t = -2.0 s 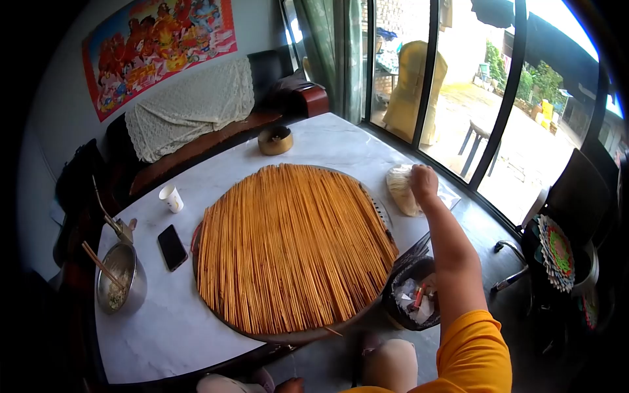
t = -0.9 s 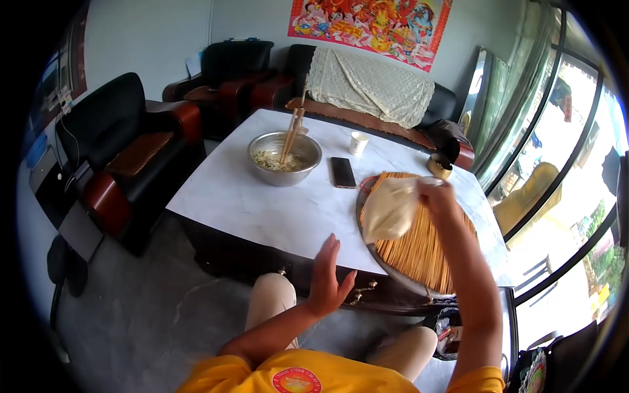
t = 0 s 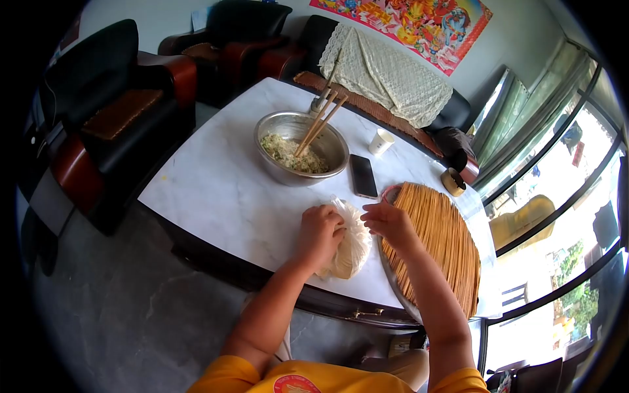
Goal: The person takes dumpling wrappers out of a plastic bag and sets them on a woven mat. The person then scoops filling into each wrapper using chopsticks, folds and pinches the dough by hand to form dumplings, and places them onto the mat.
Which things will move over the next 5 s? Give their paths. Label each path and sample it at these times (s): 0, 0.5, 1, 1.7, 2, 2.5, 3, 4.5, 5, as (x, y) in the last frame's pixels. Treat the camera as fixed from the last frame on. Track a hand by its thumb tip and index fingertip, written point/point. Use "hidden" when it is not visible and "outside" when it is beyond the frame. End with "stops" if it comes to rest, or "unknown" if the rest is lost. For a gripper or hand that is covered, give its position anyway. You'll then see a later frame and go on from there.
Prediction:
clear plastic bag of dumpling wrappers: (347, 244) (346, 243) (346, 243) (332, 223) (318, 220) (329, 231) (339, 233) (319, 226) (325, 227)
left hand: (341, 230)/(340, 223) (343, 230)/(340, 226) (340, 220)/(337, 219) (303, 188)/(305, 183) (297, 181)/(302, 179) (312, 204)/(314, 204) (323, 229)/(329, 218) (305, 302)/(308, 291) (296, 255)/(299, 257)
right hand: (367, 223)/(364, 209) (364, 214)/(365, 215) (380, 183)/(377, 183) (386, 195)/(386, 198) (334, 215)/(341, 203) (357, 268)/(358, 267) (374, 291)/(370, 282) (317, 252)/(318, 237) (313, 261)/(314, 239)

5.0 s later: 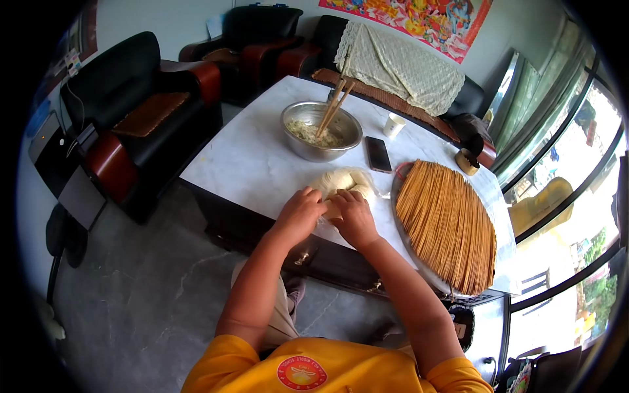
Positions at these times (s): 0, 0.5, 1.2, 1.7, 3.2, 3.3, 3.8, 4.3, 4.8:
clear plastic bag of dumpling wrappers: (341, 189) (336, 188) (335, 191) (334, 191) (331, 194) (331, 193) (335, 190) (342, 192) (360, 197)
left hand: (317, 212)/(320, 214) (297, 222)/(299, 223) (312, 220)/(312, 216) (310, 226)/(311, 229) (302, 229)/(310, 228) (305, 233)/(317, 228) (328, 213)/(330, 210) (335, 204)/(342, 201) (345, 205)/(336, 196)
right hand: (332, 221)/(333, 199) (316, 216)/(327, 201) (336, 212)/(330, 195) (320, 216)/(327, 192) (344, 204)/(344, 176) (346, 204)/(345, 176) (346, 207)/(346, 179) (356, 223)/(351, 196) (384, 221)/(386, 201)

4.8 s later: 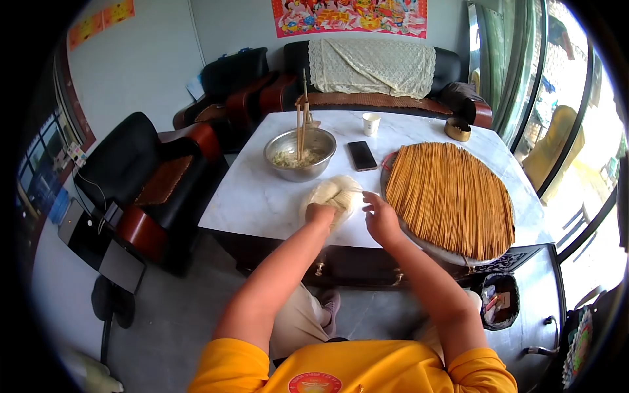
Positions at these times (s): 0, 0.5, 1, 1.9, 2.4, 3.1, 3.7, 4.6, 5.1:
clear plastic bag of dumpling wrappers: (334, 198) (334, 198) (334, 198) (334, 198) (334, 198) (341, 197) (322, 196) (254, 196) (254, 207)
small stack of round dumpling wrappers: (332, 210) (324, 197) (325, 194) (416, 197) stops
left hand: (336, 210)/(328, 205) (331, 205)/(325, 203) (334, 204)/(328, 198) (418, 185)/(418, 187) (407, 178)/(400, 165) (337, 204)/(327, 180) (282, 166)/(283, 171) (229, 123)/(233, 128) (261, 154)/(261, 159)
right hand: (370, 213)/(365, 195) (419, 265)/(414, 254) (434, 268)/(433, 255) (430, 272)/(427, 260) (445, 276)/(445, 263) (425, 271)/(418, 260) (494, 258)/(494, 248) (472, 261)/(469, 267) (473, 262)/(469, 265)

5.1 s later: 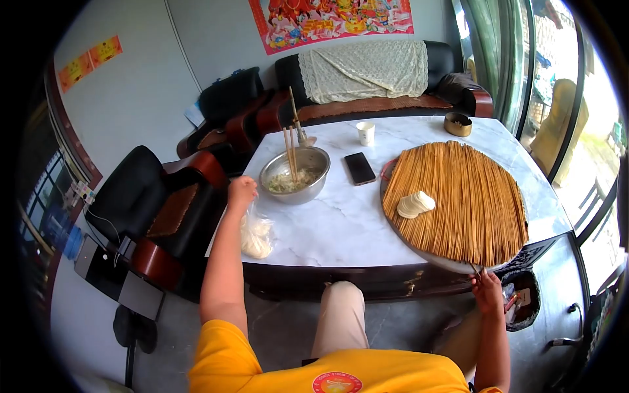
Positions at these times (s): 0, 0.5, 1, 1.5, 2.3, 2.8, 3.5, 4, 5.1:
steel bowl of filling: (295, 175) (295, 174) (296, 174) (313, 193) stops
pair of wooden chopsticks: (291, 154) (291, 154) (291, 154) (291, 154) (310, 172) (295, 173) (434, 203) (492, 225) (424, 187)
single round dumpling wrapper: hidden hidden hidden hidden hidden hidden hidden (432, 203) (316, 179)
left hand: (255, 182)/(255, 186) (304, 197)/(297, 197) (292, 188)/(296, 189) (296, 216)/(301, 215) (309, 171)/(300, 167) (299, 167)/(299, 164) (390, 201)/(396, 186) (430, 209)/(427, 201) (306, 179)/(311, 175)
right hand: (484, 268)/(480, 271) (483, 271)/(480, 273) (483, 270)/(477, 273) (482, 268)/(477, 272) (444, 302)/(439, 306) (425, 292)/(420, 295) (461, 203)/(450, 197) (515, 242)/(509, 235) (457, 180)/(446, 176)

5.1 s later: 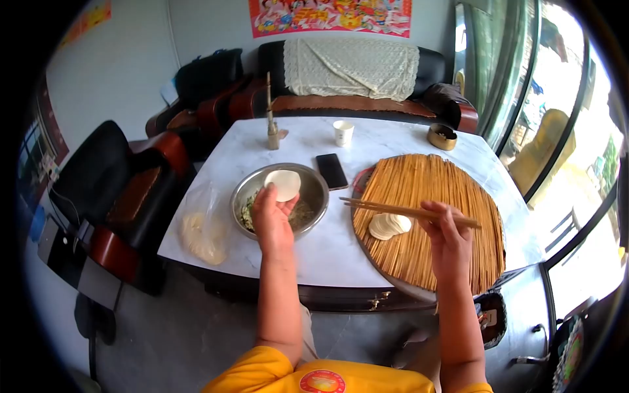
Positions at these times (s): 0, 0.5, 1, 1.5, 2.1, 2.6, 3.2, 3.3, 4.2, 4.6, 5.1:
pair of wooden chopsticks: (410, 212) (332, 182) (322, 198) (314, 209) (321, 184) (307, 182) (311, 194) (322, 188) (302, 189) stops
single round dumpling wrapper: (282, 185) (224, 207) (227, 205) (227, 205) (230, 202) (248, 199) (252, 199) (254, 200) (340, 321) (386, 355) (402, 368)
left hand: (270, 185)/(276, 179) (210, 205)/(219, 201) (215, 207)/(222, 202) (215, 206)/(222, 201) (218, 202)/(226, 195) (240, 201)/(248, 188) (254, 196)/(253, 190) (254, 196)/(254, 190) (312, 293)/(349, 295) (374, 328)/(407, 332) (408, 375)/(418, 350)
right hand: (449, 211)/(437, 204) (308, 180)/(309, 185) (292, 204)/(294, 205) (283, 219)/(286, 217) (318, 167)/(312, 177) (307, 165)/(299, 174) (311, 178)/(308, 185) (324, 168)/(320, 177) (359, 344)/(345, 321) (402, 366)/(397, 364) (415, 361)/(425, 354)

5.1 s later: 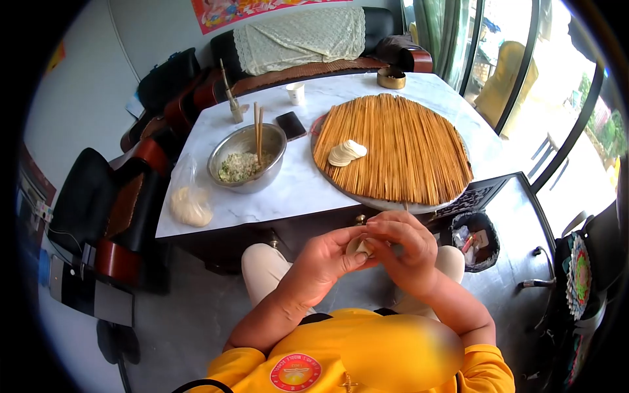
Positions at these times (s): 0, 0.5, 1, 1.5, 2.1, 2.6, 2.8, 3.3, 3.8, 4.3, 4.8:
left hand: (367, 252)/(375, 232) (361, 261)/(363, 212) (367, 262)/(359, 199) (343, 254)/(342, 220) (353, 262)/(343, 234) (350, 260)/(340, 237) (348, 261)/(345, 233) (355, 271)/(353, 248) (355, 265)/(355, 246) (349, 263)/(353, 250) (350, 263)/(353, 264)
right hand: (373, 241)/(374, 225) (371, 248)/(372, 224) (370, 254)/(376, 241) (370, 268)/(387, 212) (379, 253)/(387, 234) (379, 257)/(384, 240) (379, 261)/(382, 245) unknown

